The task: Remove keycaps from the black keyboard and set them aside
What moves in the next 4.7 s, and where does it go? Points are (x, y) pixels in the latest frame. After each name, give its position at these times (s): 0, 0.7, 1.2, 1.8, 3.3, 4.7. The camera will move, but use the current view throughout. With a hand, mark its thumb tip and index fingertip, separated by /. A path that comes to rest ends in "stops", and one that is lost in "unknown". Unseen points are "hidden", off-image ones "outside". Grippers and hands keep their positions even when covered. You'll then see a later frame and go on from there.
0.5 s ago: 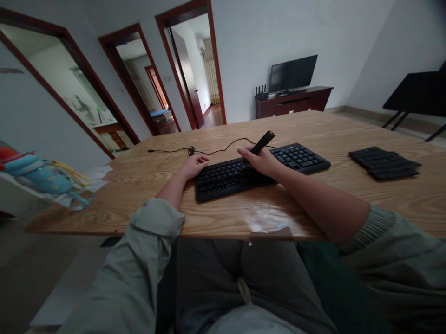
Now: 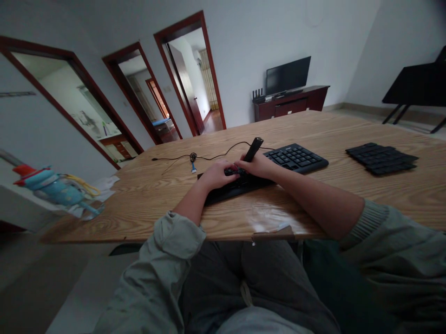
long black handheld tool: (249, 155) (249, 159) (250, 157) (252, 159) (240, 157) (238, 154)
left hand: (238, 177)/(238, 173) (235, 179)/(235, 178) (234, 178)/(235, 178) (235, 179)/(237, 180) (234, 179)/(232, 179) (232, 306)/(236, 300)
right hand: (236, 164)/(241, 168) (237, 171)/(241, 170) (237, 160)/(244, 167) (239, 168)/(243, 167) (227, 159)/(232, 162) (229, 160)/(231, 163)

